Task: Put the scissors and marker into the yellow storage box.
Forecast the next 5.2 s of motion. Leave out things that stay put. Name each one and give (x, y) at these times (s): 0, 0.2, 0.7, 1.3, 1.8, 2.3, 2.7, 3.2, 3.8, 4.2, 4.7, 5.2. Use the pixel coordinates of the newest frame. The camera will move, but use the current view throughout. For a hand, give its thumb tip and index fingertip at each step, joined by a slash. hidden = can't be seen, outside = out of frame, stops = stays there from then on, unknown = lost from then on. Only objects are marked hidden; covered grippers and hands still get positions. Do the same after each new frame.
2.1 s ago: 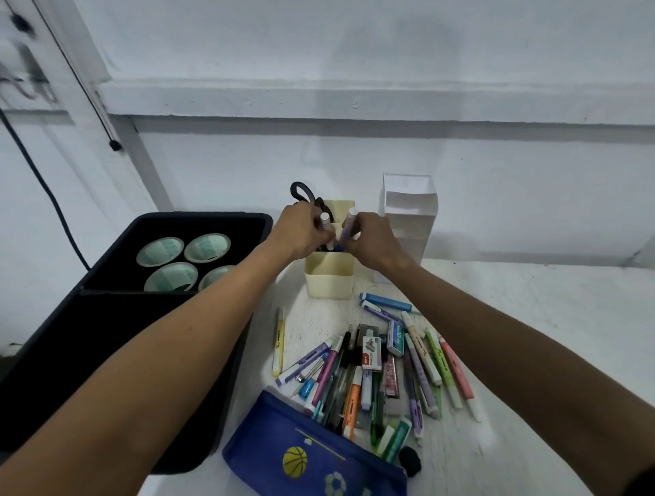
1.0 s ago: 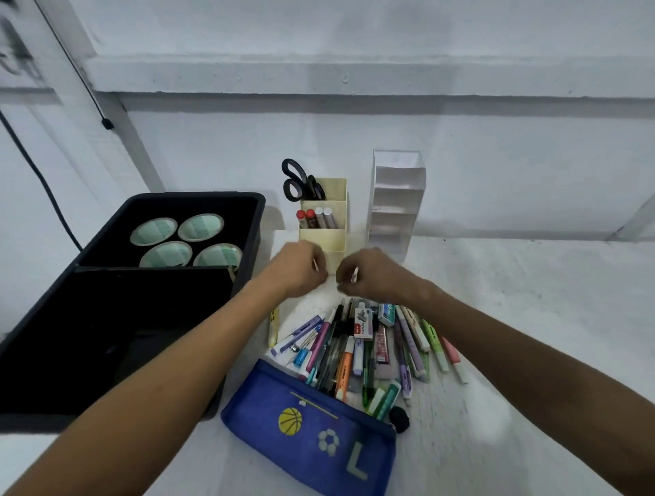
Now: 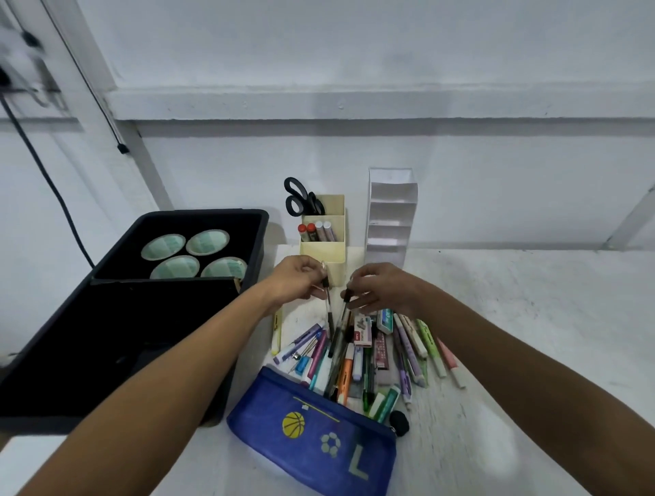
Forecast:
black pen: (329, 302) (306, 280) (300, 245) (306, 251) (294, 238) (303, 255) stops
black pen: (341, 322) (352, 283) (363, 263) (327, 251) (324, 240) (308, 253) stops
black pen: hidden hidden hidden hidden hidden hidden hidden (332, 382) (331, 348) (332, 297) (324, 232) (312, 247)
black pen: hidden hidden hidden hidden hidden hidden hidden (368, 388) (366, 360) (370, 283) (338, 235) (338, 244)
left hand: (325, 272)/(325, 274) (314, 242)/(319, 239) (295, 250)/(301, 240) (297, 245)/(294, 245) (302, 240)/(296, 244) (301, 266)/(286, 242) (337, 352)/(331, 352) (342, 376)/(333, 368) (326, 363)/(324, 362) (330, 278)/(328, 272) (324, 219)/(322, 212) (317, 248)/(318, 241)
right hand: (348, 287)/(349, 286) (354, 252)/(352, 252) (346, 257)/(337, 247) (338, 255)/(337, 247) (320, 251)/(323, 249) (322, 264)/(324, 248) (372, 370)/(361, 361) (377, 387)/(356, 387) (375, 382)/(359, 382) (367, 266)/(368, 257) (340, 224)/(342, 217) (330, 247)/(329, 238)

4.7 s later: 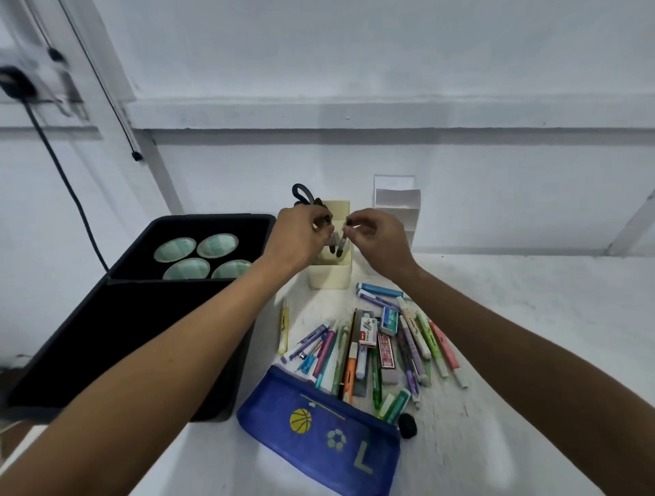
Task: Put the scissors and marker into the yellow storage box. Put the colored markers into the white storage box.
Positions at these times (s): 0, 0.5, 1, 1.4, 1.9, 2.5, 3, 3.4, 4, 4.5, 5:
black pen: (331, 235) (319, 250) (317, 257) stops
black pen: (344, 238) (343, 247) (336, 256) (326, 258) stops
yellow marker: (283, 327) (283, 327) (283, 327) (283, 327) (281, 305) (322, 257) (391, 177) (394, 169) (384, 194) (386, 185) (380, 200)
purple marker: (306, 343) (306, 343) (306, 343) (306, 343) (302, 345) (353, 275) (425, 192) (419, 177) (399, 199) (398, 199) (390, 202)
left hand: (331, 223)/(329, 216) (323, 251)/(325, 244) (310, 265)/(310, 242) (292, 297)/(288, 280) (286, 334)/(282, 325) (301, 264)/(302, 278) (360, 182)/(369, 170) (385, 170)/(375, 158) (386, 198)/(378, 196) (388, 188)/(381, 193) (379, 201)/(373, 211)
right hand: (346, 228)/(348, 221) (336, 250)/(335, 242) (336, 260)/(338, 251) (323, 293)/(319, 290) (315, 341)/(307, 334) (347, 281)/(339, 264) (420, 186)/(413, 188) (417, 186)/(415, 183) (389, 204)/(387, 199) (392, 206)/(389, 198) (384, 206)/(379, 203)

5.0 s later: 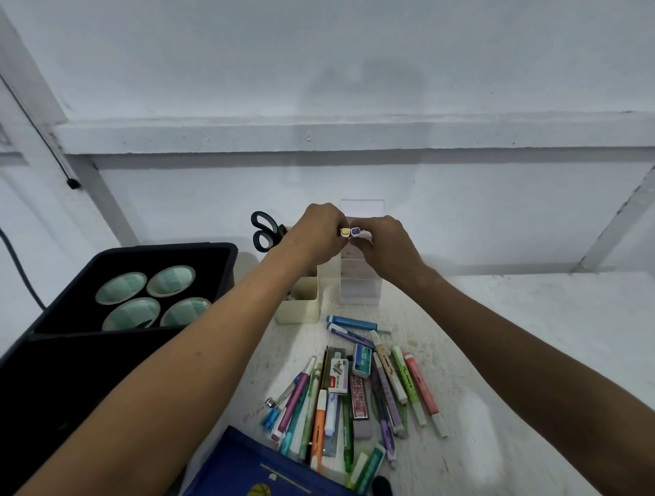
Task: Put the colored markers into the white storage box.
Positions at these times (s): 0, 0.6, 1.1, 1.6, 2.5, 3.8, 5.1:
magenta marker: (293, 402) (293, 402) (293, 402) (293, 402) (295, 391) (358, 225) (364, 233)
indigo marker: (349, 335) (349, 335) (349, 335) (349, 335) (337, 332) (385, 232) (374, 233)
left hand: (345, 231)/(340, 241) (345, 234)/(344, 239) (347, 231)/(343, 234) (335, 248)/(345, 222) (293, 417)/(282, 415) (364, 228)/(360, 226) (369, 237)/(368, 225)
right hand: (352, 236)/(345, 232) (355, 240)/(348, 232) (369, 254)/(356, 242) (372, 252)/(361, 228) (343, 341)/(344, 331) (382, 238)/(385, 226) (371, 240)/(370, 227)

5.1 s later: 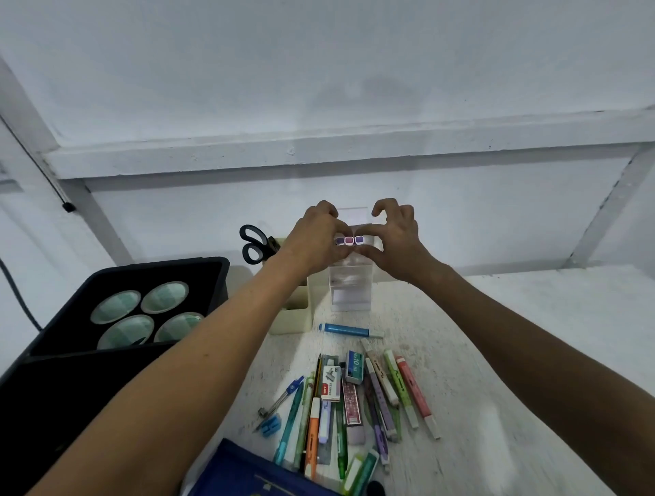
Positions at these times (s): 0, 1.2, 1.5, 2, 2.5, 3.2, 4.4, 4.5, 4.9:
orange marker: (312, 437) (312, 437) (312, 437) (312, 437) (310, 435) (289, 365) (317, 248) (320, 252) (323, 254)
pale blue marker: (324, 421) (324, 421) (324, 421) (324, 421) (325, 423) (335, 374) (361, 259) stops
left hand: (353, 244)/(352, 232) (345, 258)/(349, 231) (304, 335)/(303, 317) (315, 440)/(303, 436) (326, 462)/(304, 460) (296, 374)/(288, 390) (331, 248)/(317, 237) (331, 251)/(318, 240) (328, 255)/(324, 252)
right hand: (356, 247)/(355, 235) (364, 251)/(368, 225) (343, 317)/(338, 306) (346, 436)/(338, 428) (320, 445)/(314, 415) (328, 383)/(331, 374) (373, 256)/(367, 249) (370, 254)/(366, 254) (360, 268)/(358, 259)

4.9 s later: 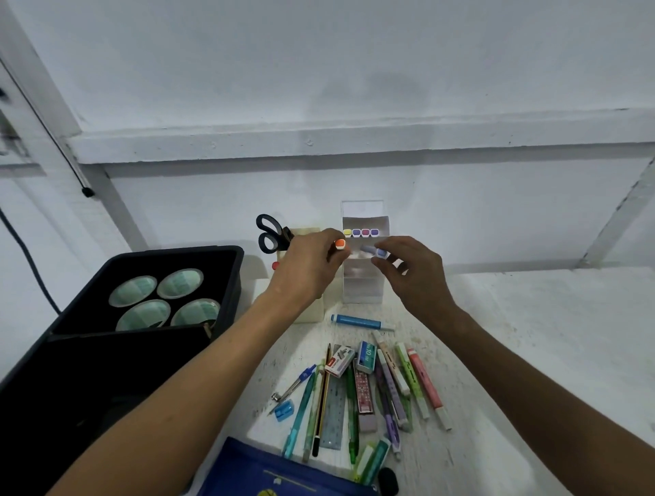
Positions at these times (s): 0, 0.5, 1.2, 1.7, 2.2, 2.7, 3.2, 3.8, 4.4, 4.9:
orange marker: (340, 244) (348, 255) stops
pale blue marker: (376, 252) (360, 255) stops
mauve marker: (393, 390) (393, 390) (393, 390) (393, 390) (393, 390) (393, 390) (387, 369) (353, 302) (356, 251) (368, 254)
beige marker: (393, 368) (393, 368) (393, 368) (393, 368) (393, 368) (393, 368) (395, 364) (409, 308) (384, 254) (382, 258)
left hand: (345, 246)/(341, 242) (351, 256)/(348, 255) (350, 256)/(350, 250) (348, 258)/(347, 252) (334, 304)/(337, 287) (380, 386)/(379, 376) (401, 405)/(393, 404) (369, 295)/(370, 299) (361, 252)/(358, 253) (368, 252)/(365, 256)
right hand: (376, 260)/(375, 250) (354, 258)/(354, 252) (354, 259)/(350, 250) (356, 258)/(353, 250) (371, 300)/(367, 284) (415, 381)/(415, 378) (405, 390)/(413, 387) (420, 312)/(421, 298) (401, 262)/(393, 252) (379, 261)/(376, 251)

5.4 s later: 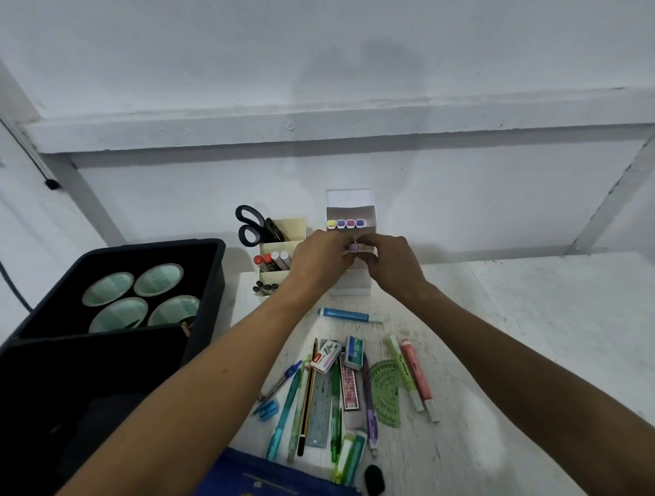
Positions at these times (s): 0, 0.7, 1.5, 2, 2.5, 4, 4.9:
lime green marker: (404, 372) (404, 372) (404, 372) (411, 383) (416, 390) (332, 273) (333, 270)
coral red marker: (419, 378) (419, 378) (419, 378) (422, 381) (444, 365) (346, 269) (344, 269)
left hand: (352, 246)/(353, 245) (349, 247)/(352, 243) (372, 322)/(368, 312) (402, 346)/(381, 338) (406, 358)/(391, 345) (332, 271)/(336, 261) (333, 269)/(335, 259)
right hand: (356, 249)/(352, 241) (360, 251)/(357, 241) (407, 324)/(408, 321) (409, 352)/(417, 358) (432, 341)/(429, 358) (344, 273)/(339, 261) (340, 272)/(336, 264)

